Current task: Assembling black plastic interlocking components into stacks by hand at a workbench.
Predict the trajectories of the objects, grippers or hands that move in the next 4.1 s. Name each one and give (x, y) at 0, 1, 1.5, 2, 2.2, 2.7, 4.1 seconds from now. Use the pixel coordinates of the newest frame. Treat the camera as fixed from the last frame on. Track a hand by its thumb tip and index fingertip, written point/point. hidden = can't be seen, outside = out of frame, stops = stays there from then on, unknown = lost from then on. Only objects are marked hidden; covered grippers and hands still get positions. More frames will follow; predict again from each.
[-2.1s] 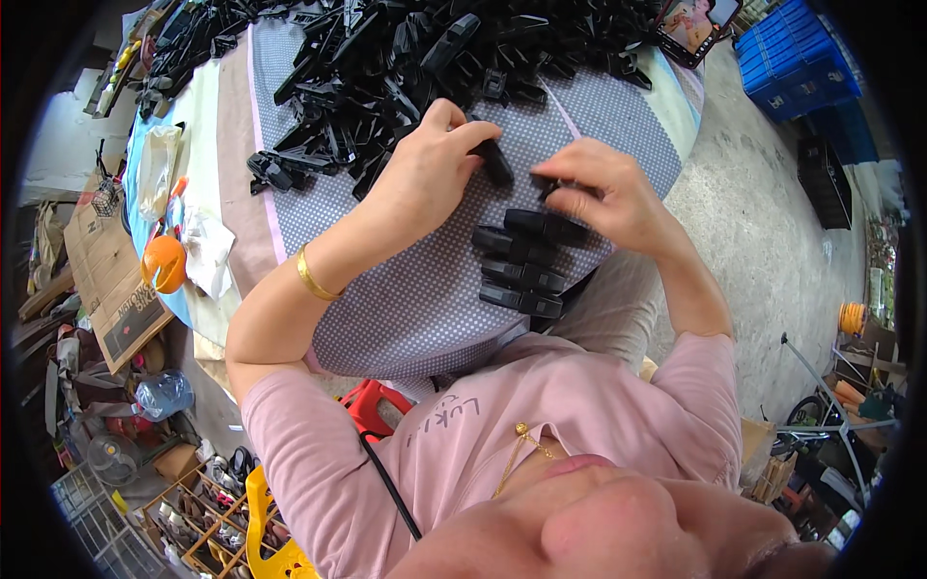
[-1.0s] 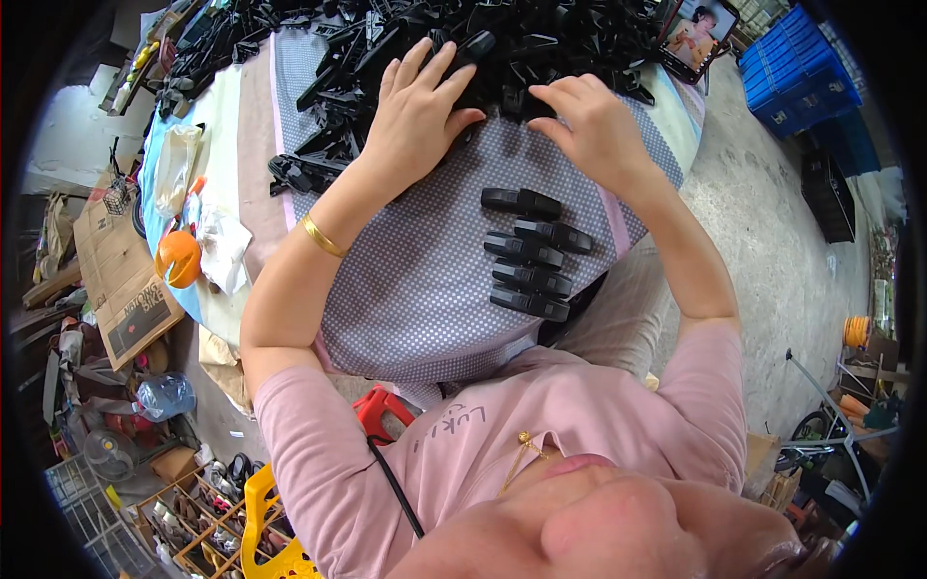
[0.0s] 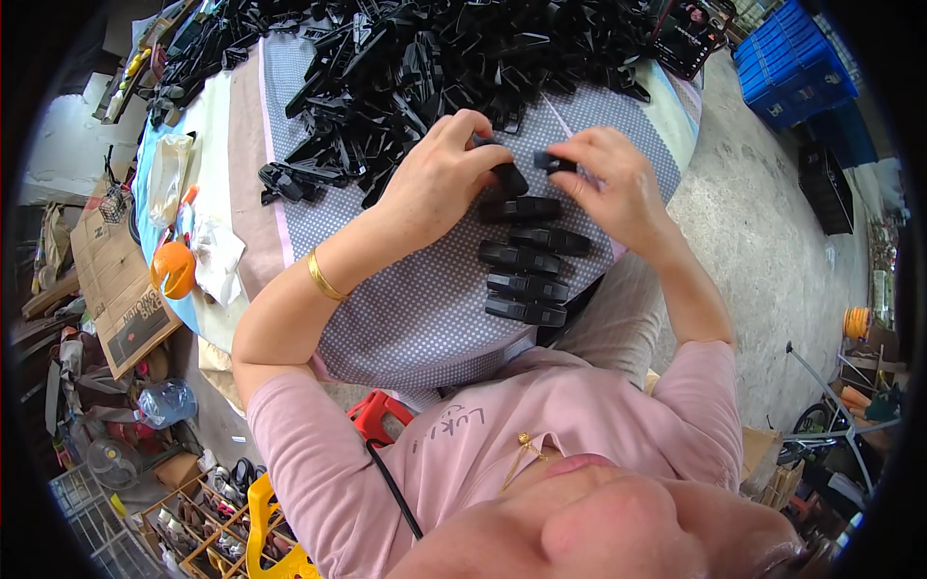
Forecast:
black plastic clip body: (500, 164) (519, 185) (524, 202) stops
black plastic clip body: hidden hidden hidden hidden (406, 63) (423, 183) (403, 202)
small black plastic insert: (553, 162) (535, 180) hidden hidden hidden hidden hidden
small black plastic insert: hidden hidden hidden (517, 146) (488, 168) (448, 121) (435, 197)
left hand: (486, 177)/(507, 151) (504, 195)/(499, 181) (418, 99)/(445, 65) (403, 88)/(426, 63) (400, 95)/(423, 69) (407, 195)/(406, 168) (420, 220)/(408, 196)
right hand: (559, 180)/(559, 152) (548, 192)/(535, 168) (527, 127)/(503, 105) (525, 156)/(511, 129) (497, 180)/(469, 156) (447, 130)/(424, 115) (454, 205)/(427, 183)

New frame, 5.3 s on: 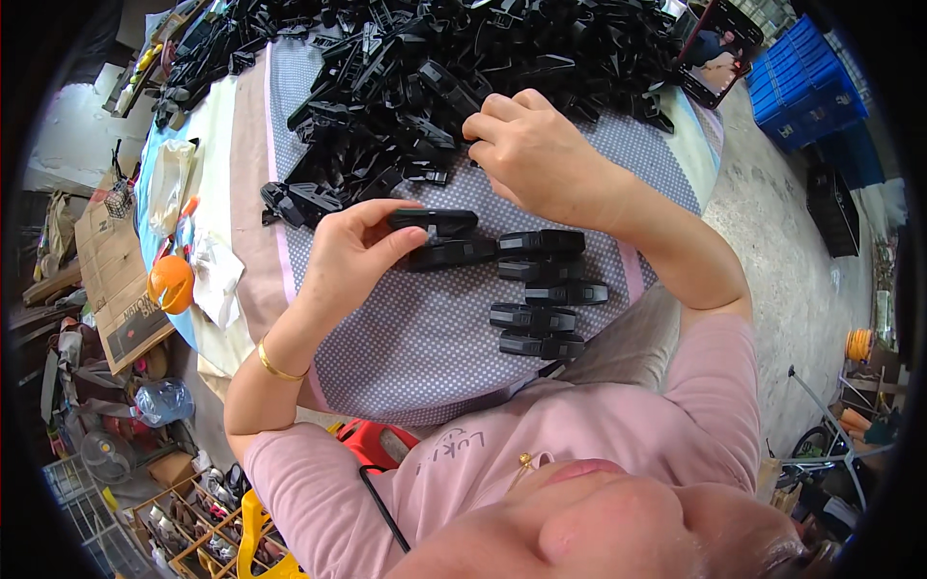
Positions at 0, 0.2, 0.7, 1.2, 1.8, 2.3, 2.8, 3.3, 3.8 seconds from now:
black plastic clip body: (433, 220) (430, 215) (423, 218) (440, 225) (429, 226) (437, 229) (461, 255) stops
black plastic clip body: hidden hidden hidden hidden hidden (315, 198) (320, 207) (406, 236) (426, 222)
small black plastic insert: hidden (461, 141) (449, 209) (482, 198) (454, 204) (452, 223) hidden hidden hidden
small black plastic insert: hidden hidden hidden hidden hidden hidden (422, 178) (434, 198) (460, 206)
left hand: (417, 232)/(413, 211) (417, 225)/(405, 217) (420, 229)/(418, 206) (447, 248)/(433, 216) (421, 251)/(407, 225) (434, 251)/(423, 228) (319, 213)/(311, 195) (415, 259)/(398, 225) (409, 244)/(396, 229)
right hand: (498, 172)/(488, 157) (478, 167)/(469, 154) (453, 208)/(440, 189) (493, 211)/(481, 185) (472, 206)/(455, 185) (470, 232)/(454, 209) (442, 192)/(434, 171) (449, 213)/(416, 180) (483, 209)/(460, 189)

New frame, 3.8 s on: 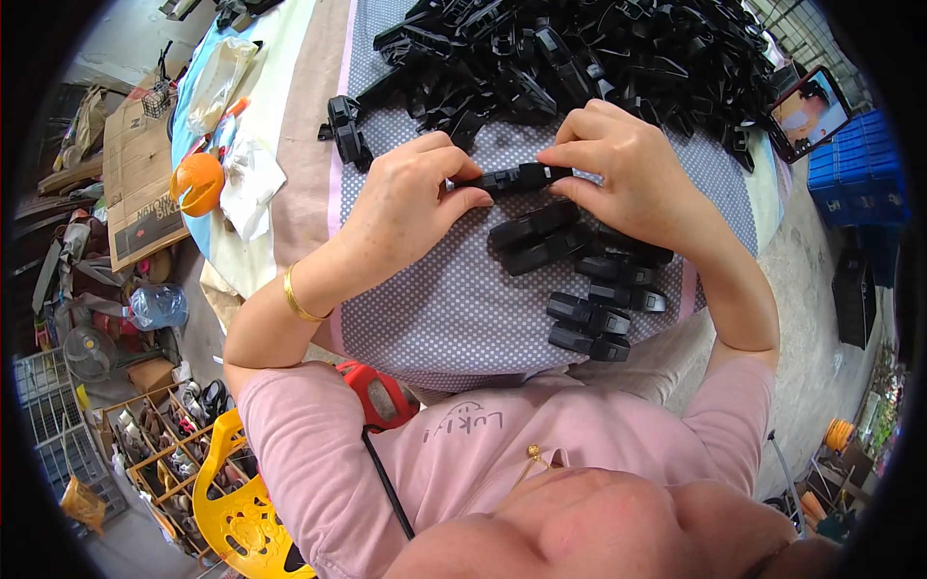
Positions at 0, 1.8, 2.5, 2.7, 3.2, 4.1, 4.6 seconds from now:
black plastic clip body: (510, 179) (522, 203) stops
black plastic clip body: hidden (503, 173) (503, 170) (500, 172) (520, 171) (528, 179) (528, 179)
black plastic clip body: hidden hidden hidden hidden hidden (444, 67) (519, 145)
small black plastic insert: hidden (520, 130) (537, 152) (533, 153) hidden hidden hidden
left hand: (480, 197)/(469, 178) (495, 173)/(491, 144) (474, 180)/(465, 158) (474, 181)/(467, 162) (507, 175)/(492, 157) (429, 59)/(428, 37) (487, 156)/(507, 121)
right hand: (566, 184)/(550, 156) (532, 143)/(513, 112) (552, 161)/(545, 132) (552, 165)/(546, 137) (552, 135)/(549, 109) (581, 123)/(576, 104) (551, 122)/(531, 108)

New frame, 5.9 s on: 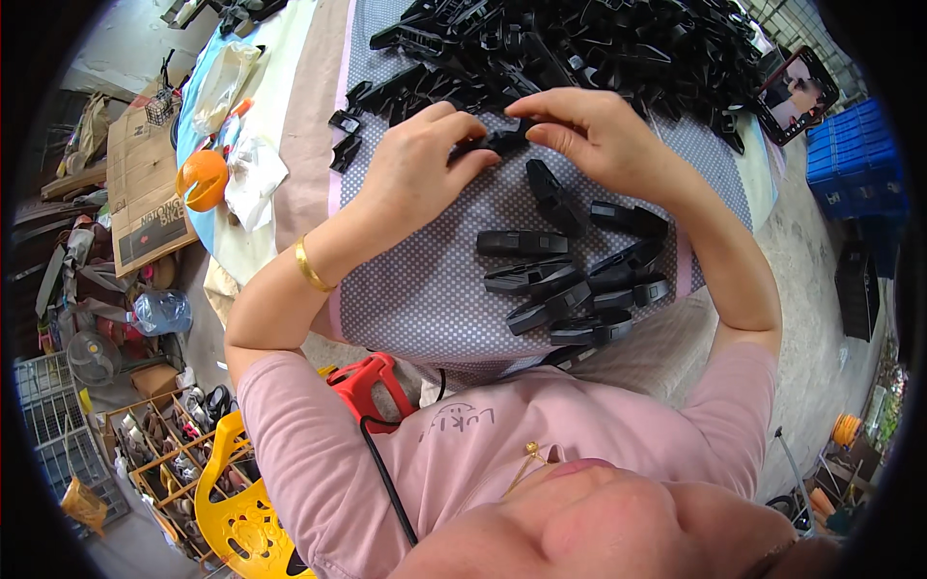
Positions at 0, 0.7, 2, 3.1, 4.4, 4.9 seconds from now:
left hand: (484, 159)/(477, 137) (481, 158)/(478, 136) (625, 353)/(702, 358) (613, 284)/(660, 263) (627, 302)/(672, 272) (632, 299)/(673, 270)
right hand: (531, 132)/(520, 109) (545, 140)/(537, 113) (681, 322)/(705, 276) (713, 344)/(717, 332) (736, 434)/(750, 420) (655, 388)/(658, 374)

